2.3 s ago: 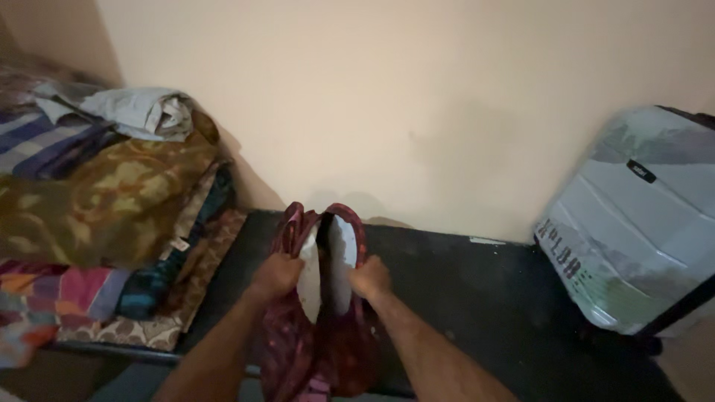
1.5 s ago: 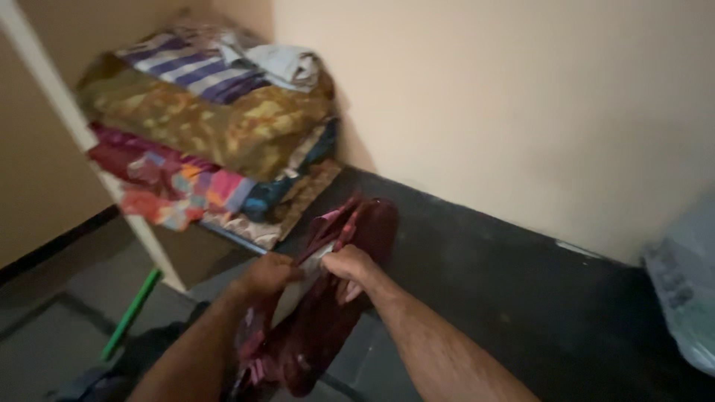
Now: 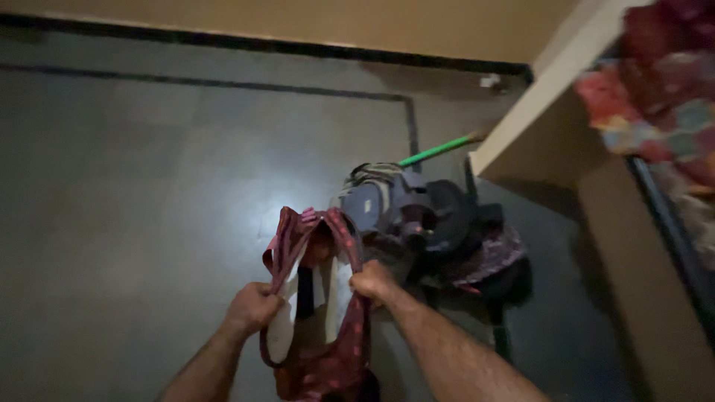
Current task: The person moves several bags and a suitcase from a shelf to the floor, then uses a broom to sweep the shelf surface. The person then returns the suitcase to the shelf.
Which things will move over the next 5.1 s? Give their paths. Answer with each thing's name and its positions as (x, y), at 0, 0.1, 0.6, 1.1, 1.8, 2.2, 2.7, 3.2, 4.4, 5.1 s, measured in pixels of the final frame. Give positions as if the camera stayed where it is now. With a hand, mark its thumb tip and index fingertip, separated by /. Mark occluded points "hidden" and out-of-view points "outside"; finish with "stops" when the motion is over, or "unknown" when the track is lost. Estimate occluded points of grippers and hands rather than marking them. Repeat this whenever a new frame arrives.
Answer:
maroon duffel bag: (317, 304) (310, 306) (302, 301) (314, 296) (328, 293) (328, 293) hidden hidden hidden hidden
left hand: (279, 299)/(280, 299) (275, 302)/(275, 301) (272, 301)/(271, 303) (293, 299)/(291, 298) (335, 287)/(324, 264) (380, 220)/(364, 203) (618, 162)/(591, 107) outside unknown
right hand: (352, 284)/(356, 286) (347, 284)/(350, 286) (332, 287)/(334, 288) (337, 293)/(336, 293) (344, 268)/(349, 262) (398, 227)/(407, 209) (664, 204)/(688, 171) outside unknown

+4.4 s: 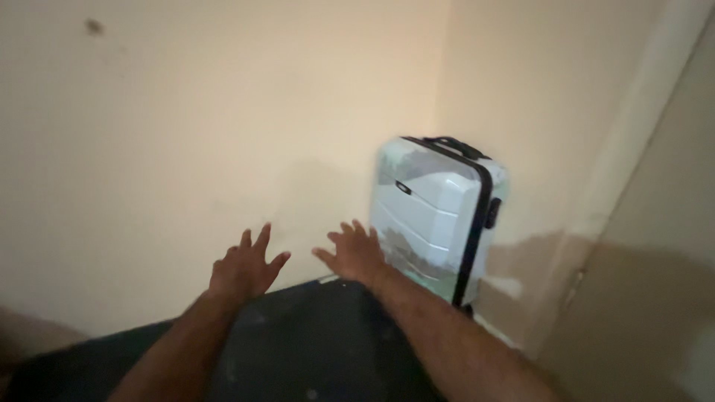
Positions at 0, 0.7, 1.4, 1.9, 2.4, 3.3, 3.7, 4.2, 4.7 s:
pale grey hard-shell suitcase: (436, 223) (436, 223) (439, 228) (442, 227) (437, 229) (351, 243) (290, 280) (204, 348) outside
left hand: (289, 253)/(265, 223) (425, 204)/(405, 167) (483, 199)/(453, 158) (488, 196)/(453, 157) (457, 165)/(435, 162) (358, 156)/(349, 155) (283, 181)/(274, 180) (154, 231)/(136, 228) outside
right hand: (315, 254)/(330, 233) (441, 180)/(463, 151) (476, 153)/(496, 136) (458, 149)/(473, 155) (444, 149)/(459, 159) (367, 162)/(378, 169) (298, 187)/(309, 189) (184, 221)/(193, 215) outside

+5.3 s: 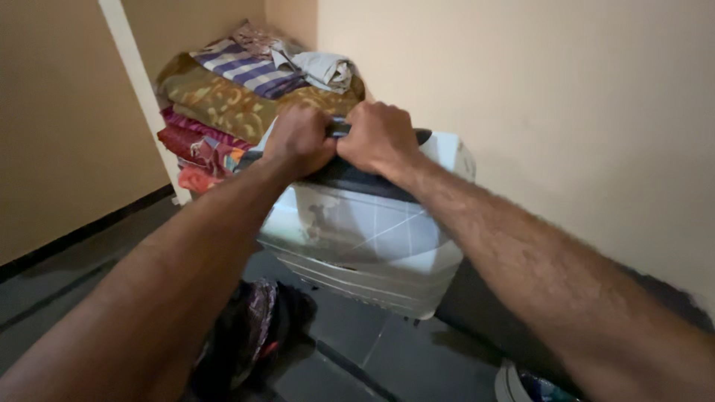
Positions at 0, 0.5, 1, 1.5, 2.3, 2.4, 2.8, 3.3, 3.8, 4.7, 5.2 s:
pale grey hard-shell suitcase: (357, 223) (334, 237) (277, 373) outside outside outside outside outside stops
left hand: (329, 138)/(330, 132) (308, 149)/(299, 148) (275, 261)/(266, 255) (270, 380)/(260, 382) outside outside outside outside outside outside outside
right hand: (344, 138)/(354, 133) (311, 152)/(317, 145) (280, 265)/(279, 256) (279, 382)/(282, 376) outside outside outside outside outside/(178, 382) outside/(5, 359) outside

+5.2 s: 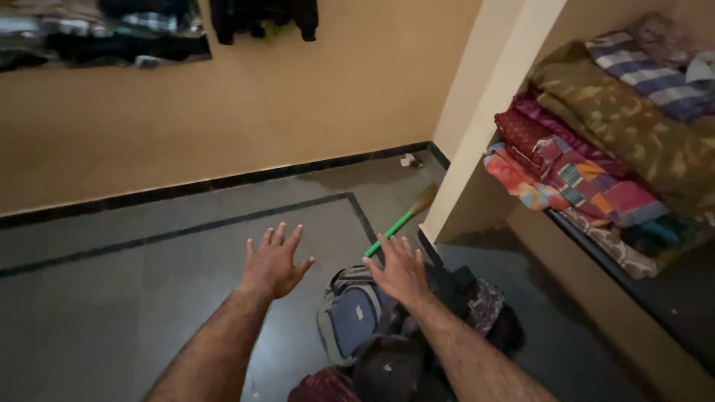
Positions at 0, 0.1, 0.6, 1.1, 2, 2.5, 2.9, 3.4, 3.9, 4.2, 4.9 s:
left hand: (311, 260)/(298, 225) (305, 251)/(294, 216) (262, 195)/(255, 170) (270, 161)/(268, 142) (320, 133)/(325, 120) (341, 150)/(347, 141) (358, 161)/(364, 153) (364, 191)/(372, 185) (362, 212)/(370, 207) (361, 223)/(370, 219) (349, 227)/(360, 222)
right hand: (366, 261)/(382, 233) (359, 254)/(377, 226) (299, 211)/(321, 184) (290, 175)/(311, 160) (328, 148)/(349, 146) (350, 156)/(369, 153) (364, 176)/(381, 173) (363, 200)/(379, 198) (358, 227)/(373, 225) (356, 238)/(368, 234) (357, 247)/(362, 251)

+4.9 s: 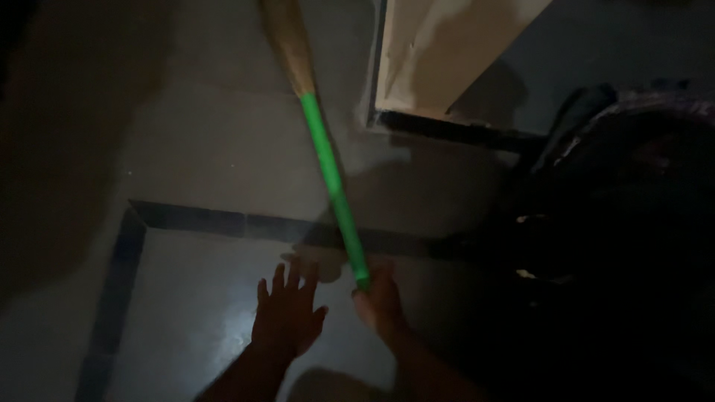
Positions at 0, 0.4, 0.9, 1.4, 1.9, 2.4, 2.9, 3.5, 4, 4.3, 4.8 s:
green-handled broom: (320, 134) (212, 62) hidden hidden hidden hidden hidden hidden hidden hidden hidden
left hand: (325, 311)/(313, 263) (279, 323)/(290, 224) (33, 255)/outside unknown
right hand: (359, 288)/(368, 277) (310, 304)/(333, 327) outside unknown

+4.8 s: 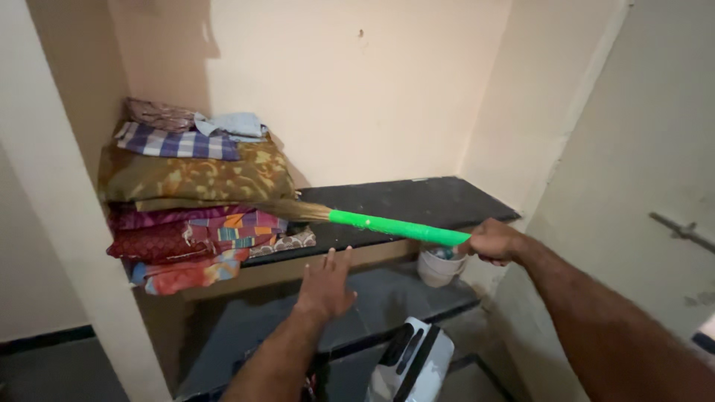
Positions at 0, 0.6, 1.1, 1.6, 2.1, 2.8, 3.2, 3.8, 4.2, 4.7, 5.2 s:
green-handled broom: (357, 221) (392, 210) (435, 213) (444, 193) (397, 230) (432, 209) (408, 223) (396, 197) (386, 203) (403, 185) (384, 188)
left hand: (354, 296)/(346, 247) (384, 255)/(367, 217) (391, 254)/(373, 223) (409, 248)/(393, 219) (428, 249)/(409, 222) (437, 248)/(416, 224) (435, 244)/(417, 221) (414, 230)/(399, 208) (408, 222)/(395, 201) stops
right hand: (458, 249)/(473, 257) (472, 228)/(486, 234) (498, 233)/(513, 238) (481, 227)/(494, 238) (430, 257)/(435, 262) (452, 247)/(449, 241) (442, 255)/(435, 247) (423, 226)/(418, 218) (419, 225)/(412, 217) (417, 210)/(414, 207) (407, 214)/(403, 215)

